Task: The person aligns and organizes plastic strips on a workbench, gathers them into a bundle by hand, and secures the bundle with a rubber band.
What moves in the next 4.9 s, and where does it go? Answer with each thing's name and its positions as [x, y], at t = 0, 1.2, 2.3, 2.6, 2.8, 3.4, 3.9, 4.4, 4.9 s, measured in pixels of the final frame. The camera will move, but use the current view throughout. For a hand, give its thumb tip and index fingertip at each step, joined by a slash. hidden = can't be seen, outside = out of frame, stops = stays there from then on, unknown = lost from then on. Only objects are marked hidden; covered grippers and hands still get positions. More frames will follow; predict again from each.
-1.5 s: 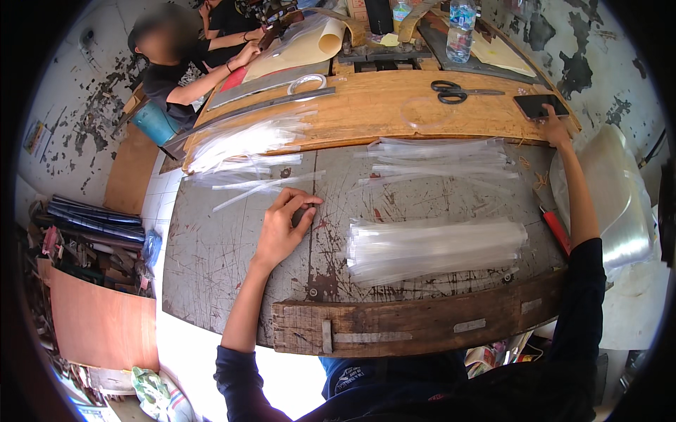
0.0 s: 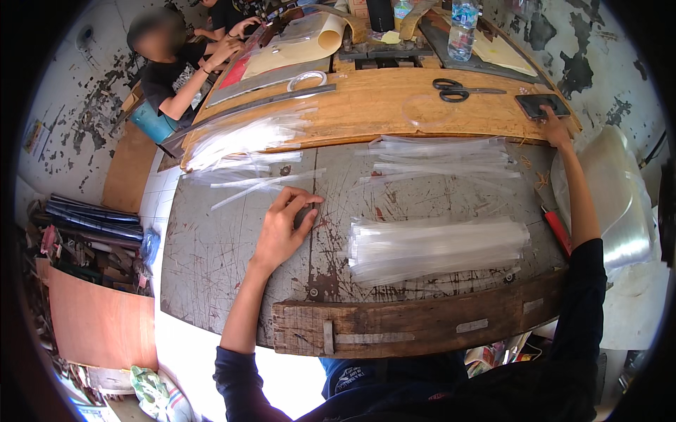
small bundle of clear plastic strips: [439, 160] [435, 160] [432, 161] [431, 164] [432, 165] [432, 164] [432, 164] [433, 164] [426, 176]
right hand: [539, 121]/[541, 105] [447, 177]/[441, 159] [442, 174]/[433, 141] [440, 176]/[428, 152] [442, 176]/[428, 154] [433, 165]/[424, 130] [437, 160]/[427, 154] [470, 182]/[461, 151] [466, 179]/[463, 166]

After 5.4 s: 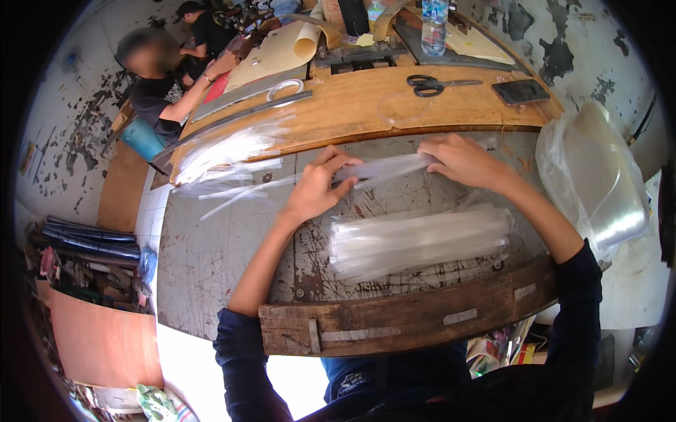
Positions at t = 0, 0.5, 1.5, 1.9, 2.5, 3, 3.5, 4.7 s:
small bundle of clear plastic strips: [393, 166] [398, 174] [409, 169] [402, 168] [403, 173] [401, 173] [407, 174] [386, 68]
left hand: [358, 189]/[362, 161] [378, 187]/[379, 148] [374, 197]/[375, 149] [321, 131]/[356, 125] [369, 199]/[374, 159] [367, 188]/[364, 163] [386, 182]/[390, 165] [383, 6]/[380, 24]
right hand: [432, 171]/[432, 159] [424, 175]/[420, 168] [459, 179]/[451, 163] [442, 183]/[433, 163] [441, 181]/[432, 167] [446, 185]/[440, 171] [438, 180]/[440, 170] [374, 140]/[385, 151]

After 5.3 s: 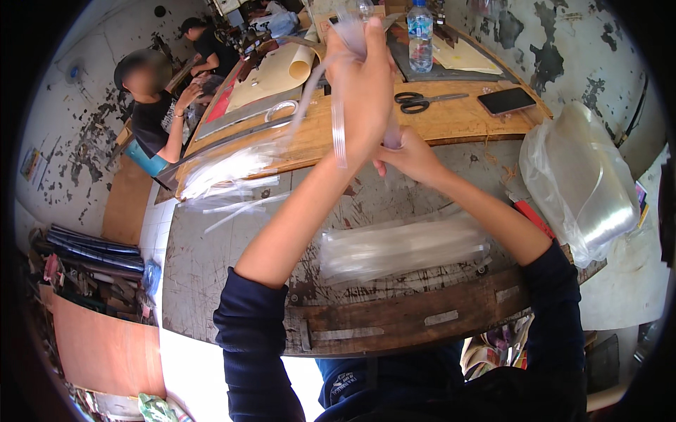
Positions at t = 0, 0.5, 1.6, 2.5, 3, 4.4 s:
small bundle of clear plastic strips: [378, 97] [380, 109] [371, 117] [414, 81] [419, 98] [397, 166]
left hand: [378, 27]/[376, 46] [382, 40]/[379, 54] [307, 45]/[333, 60] [343, 128]/[350, 125] [330, 127]/[316, 125] [377, 181]/[378, 154]
right hand: [362, 154]/[375, 160] [364, 161]/[377, 165] [376, 154]/[398, 163] [408, 98]/[422, 101] [426, 110]/[436, 109] [421, 170]/[421, 151]

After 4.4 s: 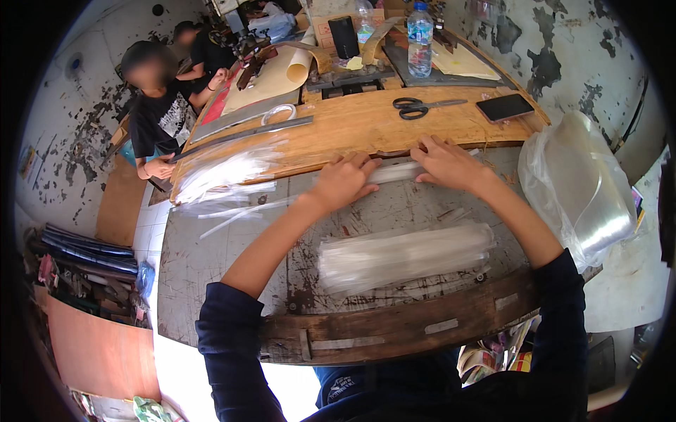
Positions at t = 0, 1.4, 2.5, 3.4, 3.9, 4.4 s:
small bundle of clear plastic strips: [396, 172] [371, 134] [381, 111] [383, 111] [351, 119] [353, 188]
left hand: [376, 187]/[377, 160] [348, 76]/[356, 79] [384, 41]/[394, 88] [381, 31]/[395, 64] [287, 39]/[319, 62] [281, 148]/[296, 163]
right hand: [420, 176]/[420, 157] [369, 164]/[375, 169] [363, 154]/[381, 177] [367, 152]/[385, 174] [360, 165]/[393, 181] [402, 212]/[424, 209]

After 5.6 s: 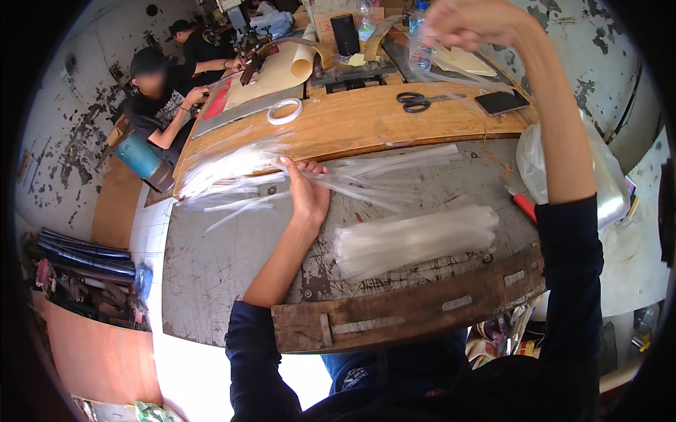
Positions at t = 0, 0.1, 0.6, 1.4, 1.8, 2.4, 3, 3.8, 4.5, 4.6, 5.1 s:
small bundle of clear plastic strips: [343, 186] [346, 185] [350, 180] [354, 127] [402, 98] [417, 101] [417, 103] [418, 126] [387, 123] [392, 146] [400, 179]
left hand: [278, 157]/[303, 167] [277, 157]/[306, 165] [276, 160]/[309, 154] [320, 67]/[336, 80] [391, 25]/[405, 51] [427, 29]/[425, 44] [425, 47]/[431, 66] [428, 71]/[432, 91] [334, 82]/[353, 86] [339, 117]/[353, 121] [323, 193]/[324, 178]
right hand: [432, 37]/[440, 46] [385, 26]/[389, 38] [397, 182]/[401, 190] [357, 172]/[361, 165] [381, 140]/[398, 157] [390, 133]/[406, 155] [393, 126]/[405, 146] [401, 134]/[405, 145] [402, 150]/[430, 157] [414, 163]/[439, 167] [435, 191]/[438, 172]

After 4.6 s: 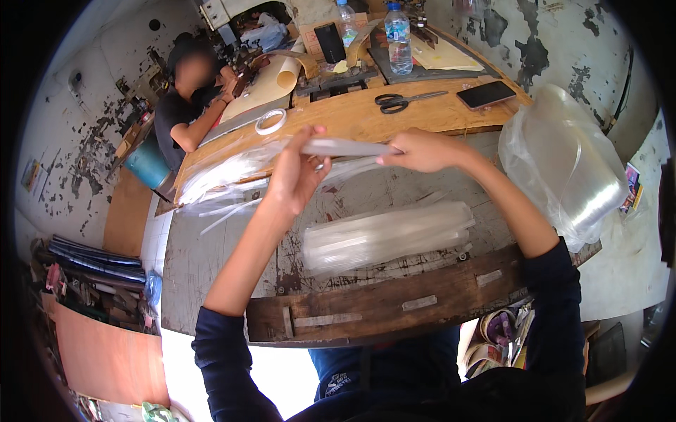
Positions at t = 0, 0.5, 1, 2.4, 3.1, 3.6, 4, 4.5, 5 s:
small bundle of clear plastic strips: [354, 149] [373, 181] [368, 182] [377, 177] stops
left hand: [301, 127]/[314, 129] [299, 198]/[300, 184] [309, 201]/[317, 188] [321, 220]/[329, 191] [313, 214]/[316, 191] [316, 220]/[318, 193] [315, 214]/[317, 190] stops
right hand: [378, 164]/[406, 166] [409, 191]/[412, 172] [429, 183]/[422, 171] [458, 182]/[444, 154] [445, 180]/[440, 163] [454, 165]/[446, 154] [452, 163]/[449, 155] [451, 167]/[447, 162] [445, 168]/[444, 163]

